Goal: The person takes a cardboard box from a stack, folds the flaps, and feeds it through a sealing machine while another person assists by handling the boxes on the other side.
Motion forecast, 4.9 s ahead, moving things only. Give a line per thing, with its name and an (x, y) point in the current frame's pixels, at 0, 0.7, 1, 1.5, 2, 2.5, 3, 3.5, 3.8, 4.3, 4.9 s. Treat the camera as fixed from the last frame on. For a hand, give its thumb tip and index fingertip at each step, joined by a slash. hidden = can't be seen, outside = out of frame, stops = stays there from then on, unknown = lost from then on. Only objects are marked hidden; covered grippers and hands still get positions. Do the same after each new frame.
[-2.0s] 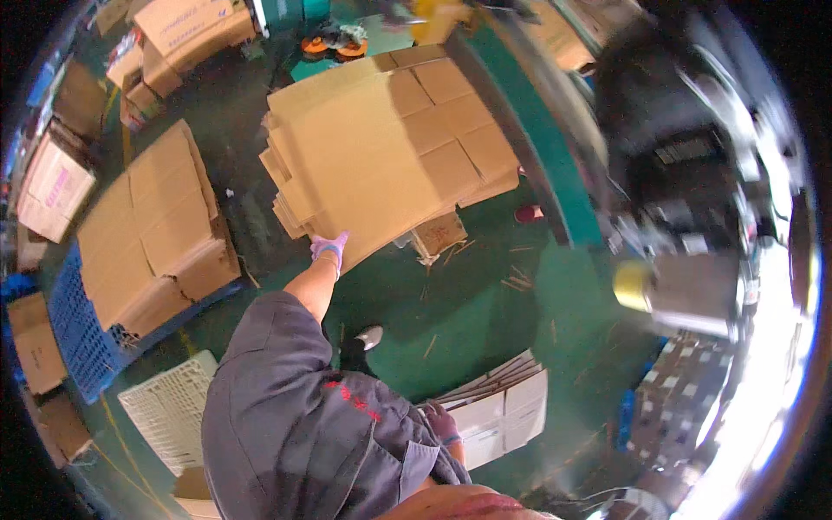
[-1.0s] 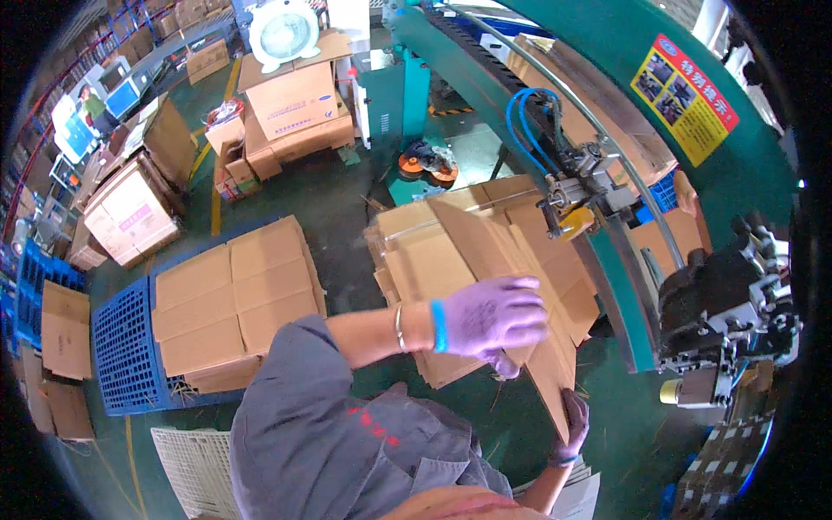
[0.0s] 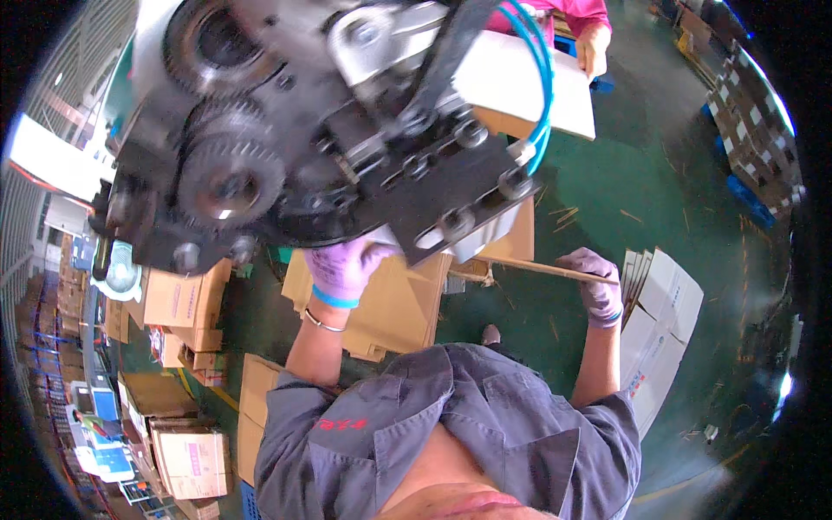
white and brown cardboard box: (468, 257) (538, 257) (484, 261) (457, 255) (462, 254) (492, 258) (553, 227) (605, 329) (607, 366) (639, 336) (620, 201)
left hand: (395, 244)/(379, 207) (350, 217)/(342, 187) (367, 207)/(360, 178) (367, 201)/(367, 174) (379, 195)/(381, 167) (416, 278)/(412, 250) (406, 254)/(407, 244) (626, 317)/(634, 300) (629, 355)/(641, 348) (629, 322)/(641, 305) (566, 249)/(561, 240)
right hand: (589, 282)/(567, 268) (620, 149)/(608, 130) (629, 184)/(621, 161) (624, 223)/(618, 194) (620, 223)/(613, 199) (703, 248)/(695, 225) (680, 270)/(677, 250) (690, 305)/(686, 295) (682, 261)/(684, 249) (712, 232)/(712, 221) (706, 289)/(720, 274)

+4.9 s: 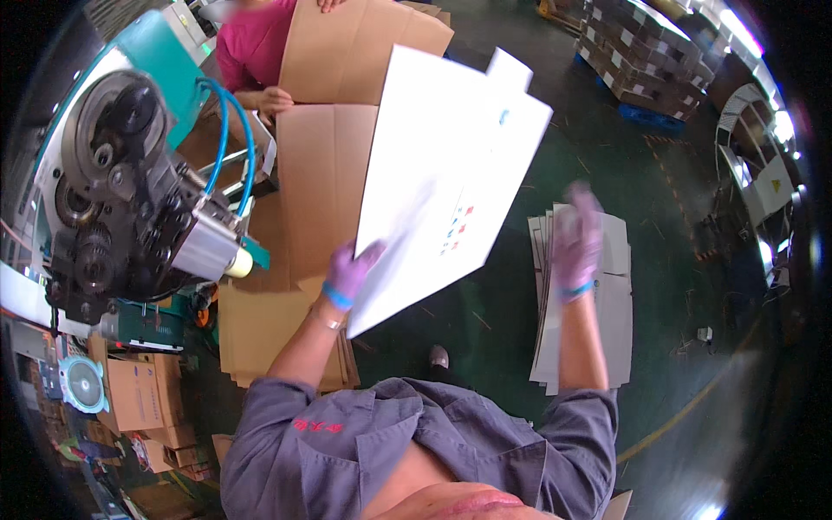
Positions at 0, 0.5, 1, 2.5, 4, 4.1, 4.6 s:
white and brown cardboard box: (422, 182) (329, 317) (328, 301) (359, 278) (390, 247) (352, 238) (572, 262)
left hand: (380, 248)/(380, 241) (246, 380)/(213, 372) (246, 350)/(241, 327) (209, 272)/(203, 253) (249, 296)/(234, 283) (251, 293)/(245, 285) (455, 325)/(447, 291)
right hand: (552, 218)/(563, 195) (364, 273)/(364, 286) (337, 336)/(329, 303) (408, 157)/(399, 148) (475, 229)/(471, 213) (426, 252)/(427, 236) (650, 274)/(659, 271)

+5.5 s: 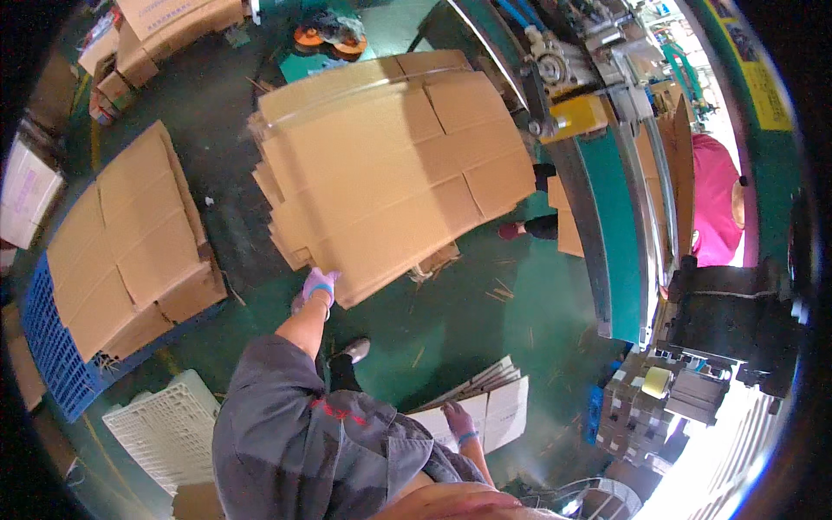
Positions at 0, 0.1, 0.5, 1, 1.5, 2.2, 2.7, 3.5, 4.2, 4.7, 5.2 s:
white and brown cardboard box: (397, 179) (390, 174) (443, 203) (510, 351) (627, 380) (622, 390) (584, 337) (590, 334) (577, 327) (587, 354) (558, 396)
left hand: (339, 273)/(321, 274) (335, 273)/(324, 274) (442, 383)/(461, 367) (483, 300)/(485, 274) (542, 299)/(592, 272) (565, 183)/(580, 152) (585, 216)/(598, 197) (589, 225)/(613, 171) (584, 217)/(619, 168) (493, 173)/(494, 158) (585, 400)/(598, 389)
right hand: (444, 412)/(444, 406) (435, 388)/(439, 376) (490, 322)/(493, 305) (482, 405)/(495, 370) (570, 410)/(565, 387) (659, 370)/(658, 351) (647, 379)/(647, 364) (621, 388)/(644, 377) (626, 381)/(642, 369) (622, 411)/(636, 400) (463, 442)/(462, 435)

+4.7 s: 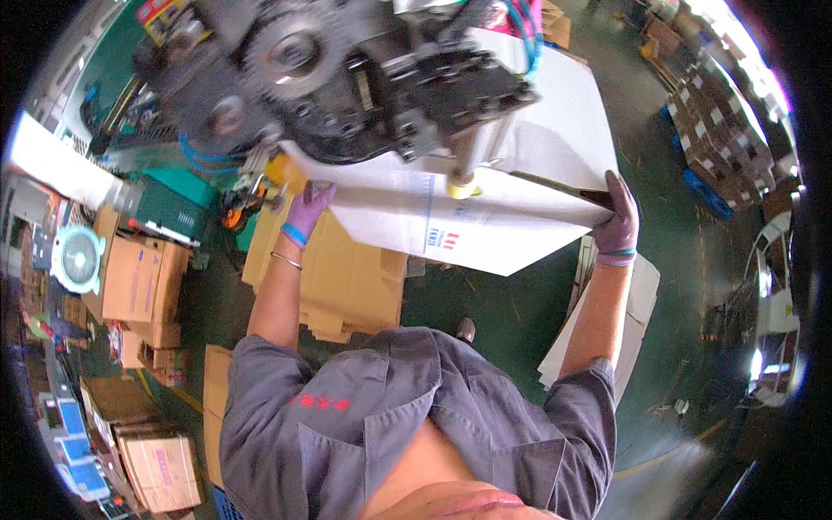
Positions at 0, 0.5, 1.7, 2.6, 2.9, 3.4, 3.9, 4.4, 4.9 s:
white and brown cardboard box: (468, 208) (528, 250) (570, 148) (365, 264) (396, 251) (464, 212) (502, 218) (450, 220) (425, 212)
left hand: (326, 192)/(323, 183) (556, 226)/(556, 206) (576, 124)/(572, 127) (373, 301)/(390, 280) (353, 247)/(362, 218) (360, 180)/(346, 146) (327, 172)/(316, 140) (343, 172)/(338, 142) (342, 159)/(342, 130)
right hand: (609, 194)/(610, 171) (583, 341)/(580, 337) (547, 254)/(549, 233) (399, 249)/(404, 258) (492, 280)/(494, 246) (617, 161)/(577, 160) (562, 124)/(565, 104) (596, 153)/(588, 133) (579, 174)/(577, 152)

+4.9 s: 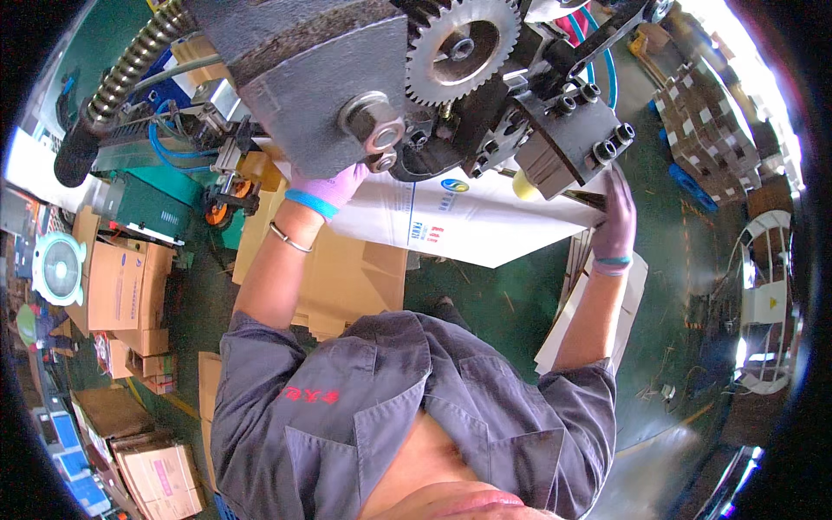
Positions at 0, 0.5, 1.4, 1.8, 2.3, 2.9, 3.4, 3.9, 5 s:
white and brown cardboard box: (455, 218) (451, 215) (449, 190) (619, 284) (605, 293) stops
white and brown cardboard box: (345, 276) (345, 276) (345, 276) (345, 276) (341, 225) (314, 232) (280, 258) (372, 282) (524, 172)
left hand: (369, 159)/(369, 126) (374, 161)/(375, 124) (363, 215)/(338, 204) (556, 313)/(558, 279) (381, 301)/(366, 314) (369, 314)/(372, 318) (355, 300)/(352, 302) (355, 260)/(351, 259) (379, 184)/(357, 143)
right hand: (608, 190)/(609, 169) (607, 177)/(600, 160) (599, 260)/(595, 250) (685, 329)/(690, 332) (540, 348)/(537, 344) (479, 327)/(479, 312) (382, 292)/(369, 261) (450, 304)/(445, 283) (594, 103)/(569, 92)

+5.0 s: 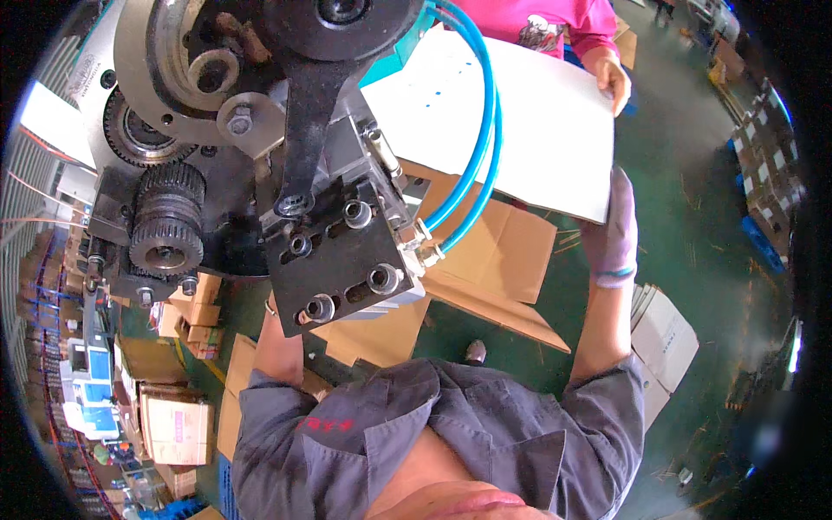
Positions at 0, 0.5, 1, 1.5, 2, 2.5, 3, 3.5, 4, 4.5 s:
white and brown cardboard box: (468, 292) (438, 321) (362, 304) (351, 295) (336, 306) (349, 310) (483, 267) (565, 363) (631, 435) (601, 275)
left hand: (355, 267)/(338, 227) (356, 253)/(350, 217) (387, 230)/(380, 198) (360, 226)/(348, 189) (365, 223)/(347, 174) (363, 224)/(352, 183) (335, 229)/(335, 216) (534, 311)/(528, 288) (576, 432)/(591, 421) (622, 233)/(613, 218)
right hand: (620, 181)/(598, 160) (628, 245)/(621, 214) (650, 255)/(642, 227) (649, 244)/(642, 229) (594, 270)/(593, 251) (587, 265)/(591, 246) (637, 281)/(633, 250) (597, 413)/(601, 401) (683, 311)/(684, 294) (616, 294)/(631, 270)

